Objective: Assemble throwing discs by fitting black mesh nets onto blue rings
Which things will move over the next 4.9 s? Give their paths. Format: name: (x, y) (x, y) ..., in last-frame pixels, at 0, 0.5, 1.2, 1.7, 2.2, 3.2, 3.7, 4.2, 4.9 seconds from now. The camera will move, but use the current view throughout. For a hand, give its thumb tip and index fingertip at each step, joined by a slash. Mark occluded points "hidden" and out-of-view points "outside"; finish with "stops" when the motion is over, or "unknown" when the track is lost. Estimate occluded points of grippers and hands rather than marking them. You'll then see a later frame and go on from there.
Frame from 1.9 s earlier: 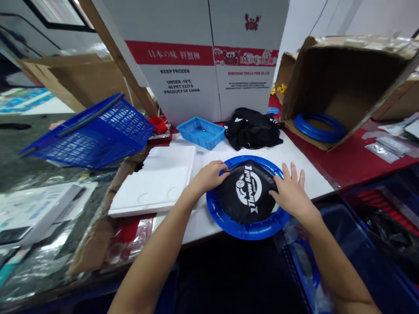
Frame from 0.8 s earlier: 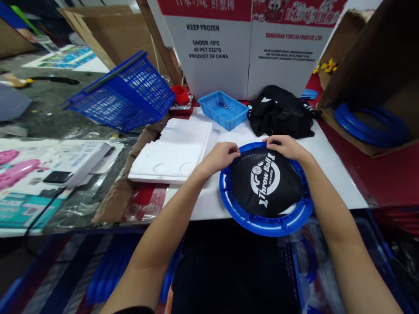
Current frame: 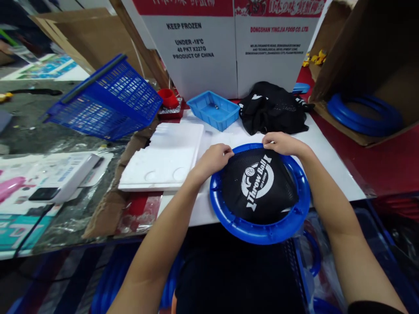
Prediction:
blue plastic ring with pegs: (260, 193) (254, 196) (254, 197) (252, 199) (252, 199) (254, 204) (253, 204) (252, 205) (251, 206)
black Throw Ball mesh net: (259, 186) (252, 188) (252, 189) (250, 190) (250, 191) (252, 194) (250, 195) stops
left hand: (232, 153)/(232, 157) (232, 153)/(232, 157) (232, 153)/(231, 157) (229, 155)/(229, 159) (231, 154)/(232, 158) (238, 156)/(238, 153) (238, 156)/(237, 155) (244, 157)/(246, 158) (239, 156)/(242, 149)
right hand: (264, 146)/(264, 149) (264, 150)/(265, 153) (263, 152)/(265, 154) (261, 152)/(262, 155) (262, 151)/(260, 154) (254, 153)/(255, 157) (253, 153)/(253, 156) (246, 156)/(245, 158) (246, 155)/(245, 157)

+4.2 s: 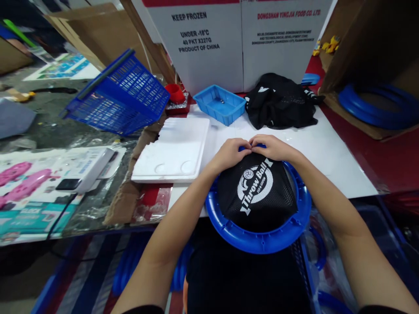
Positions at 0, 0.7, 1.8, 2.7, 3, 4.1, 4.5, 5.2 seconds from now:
blue plastic ring with pegs: (258, 199) (257, 200) (265, 164) (266, 184) (266, 187) (264, 186) (263, 190) (263, 191)
black Throw Ball mesh net: (256, 190) (255, 191) (264, 162) (264, 182) (264, 182) (262, 180) (261, 185) (260, 185)
left hand: (250, 151)/(252, 152) (245, 150)/(248, 144) (241, 156)/(235, 156) (248, 160)/(246, 155) (242, 151)/(242, 151) (247, 149)/(248, 148) (251, 158)/(248, 152) (244, 147)/(241, 151)
right hand: (252, 150)/(252, 152) (252, 149)/(252, 151) (278, 145)/(275, 131) (271, 157)/(266, 152) (271, 149)/(273, 147) (271, 142)/(269, 144) (260, 154)/(256, 152) (259, 145)/(260, 145)

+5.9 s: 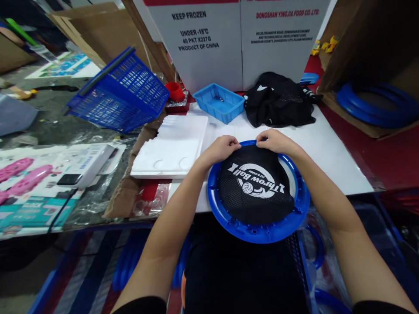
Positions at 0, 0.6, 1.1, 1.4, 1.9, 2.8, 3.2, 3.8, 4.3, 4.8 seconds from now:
blue plastic ring with pegs: (259, 191) (259, 194) (256, 193) (256, 193) (255, 197) (257, 200) (256, 197) (256, 175) (251, 182) (251, 189)
black Throw Ball mesh net: (256, 185) (256, 188) (254, 187) (254, 187) (253, 191) (254, 194) (253, 192) (255, 171) (249, 178) (250, 185)
left hand: (240, 146)/(238, 149) (240, 148)/(237, 152) (239, 148)/(236, 152) (240, 148)/(238, 149) (238, 153)/(237, 156) (234, 161)/(236, 160) (245, 152)/(247, 145) (245, 145)/(245, 140) (249, 162)/(238, 153) (236, 154)/(234, 152)
right hand: (258, 145)/(257, 147) (248, 147)/(246, 150) (247, 145)/(246, 148) (247, 145)/(246, 148) (245, 147)/(242, 149) (244, 154)/(239, 156) (265, 141)/(266, 141) (275, 150)/(267, 146) (262, 157)/(263, 151) (268, 158)/(272, 155)

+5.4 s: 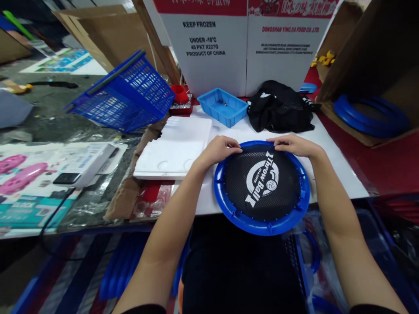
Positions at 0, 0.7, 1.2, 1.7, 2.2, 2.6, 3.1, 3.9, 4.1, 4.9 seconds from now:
left hand: (241, 150)/(240, 152) (242, 148)/(243, 151) (242, 148)/(242, 150) (242, 148)/(242, 148) (249, 154)/(248, 152) (250, 166)/(244, 161) (247, 149)/(248, 150) (248, 147)/(248, 146) (247, 147)/(248, 142) (248, 148)/(253, 149)
right hand: (273, 149)/(278, 152) (275, 147)/(278, 150) (274, 147)/(275, 150) (275, 149)/(276, 151) (272, 145)/(268, 147) (264, 160)/(263, 157) (267, 146)/(270, 147) (268, 145)/(267, 148) (262, 145)/(261, 147) (262, 152)/(263, 149)

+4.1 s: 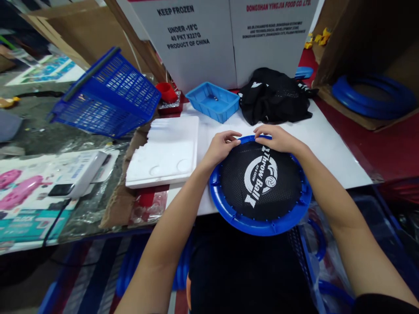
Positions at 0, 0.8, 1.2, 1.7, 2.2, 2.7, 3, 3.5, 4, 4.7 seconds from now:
blue plastic ring with pegs: (261, 185) (260, 186) (260, 187) (259, 184) (260, 184) (259, 185) (258, 185) (253, 187) (257, 188) (257, 206)
black Throw Ball mesh net: (261, 181) (260, 182) (260, 182) (259, 180) (260, 180) (259, 180) (257, 180) (252, 182) (257, 182) (257, 200)
left hand: (241, 142)/(242, 136) (242, 143)/(247, 143) (247, 147)/(247, 148) (247, 140)/(246, 136) (248, 139)/(246, 138) (244, 141)/(251, 142) (248, 146)/(255, 145) (249, 147)/(252, 141) (269, 189)/(273, 162) (268, 171)/(267, 163)
right hand: (257, 139)/(255, 140) (256, 146)/(257, 143) (255, 142)/(258, 143) (255, 139)/(255, 140) (255, 139)/(256, 140) (256, 138)/(255, 140) (254, 139)/(256, 141) (268, 128)/(268, 129) (326, 120)/(326, 114) (300, 135)/(297, 137)

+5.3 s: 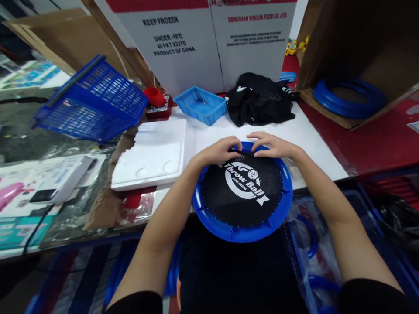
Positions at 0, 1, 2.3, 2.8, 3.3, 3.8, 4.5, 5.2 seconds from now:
blue plastic ring with pegs: (242, 191) (255, 193) (254, 194) (250, 194) (245, 195) (248, 185) (246, 184) (245, 180)
black Throw Ball mesh net: (242, 188) (254, 187) (253, 188) (250, 188) (246, 190) (248, 180) (246, 179) (244, 177)
smooth blue plastic ring: (349, 97) (349, 97) (349, 97) (349, 97) (347, 93) (335, 95) (254, 160) (231, 165)
left hand: (242, 154)/(241, 153) (237, 151)/(238, 149) (244, 147)/(245, 146) (246, 147)/(249, 145) (258, 168)/(259, 151) (263, 198)/(273, 167) (243, 261)/(245, 267) (230, 213)/(235, 182)
right hand: (254, 157)/(252, 155) (255, 147)/(257, 150) (251, 147)/(252, 150) (254, 141)/(253, 143) (331, 107)/(341, 100) (321, 107)/(325, 101) (283, 195)/(271, 174) (273, 193)/(256, 169)

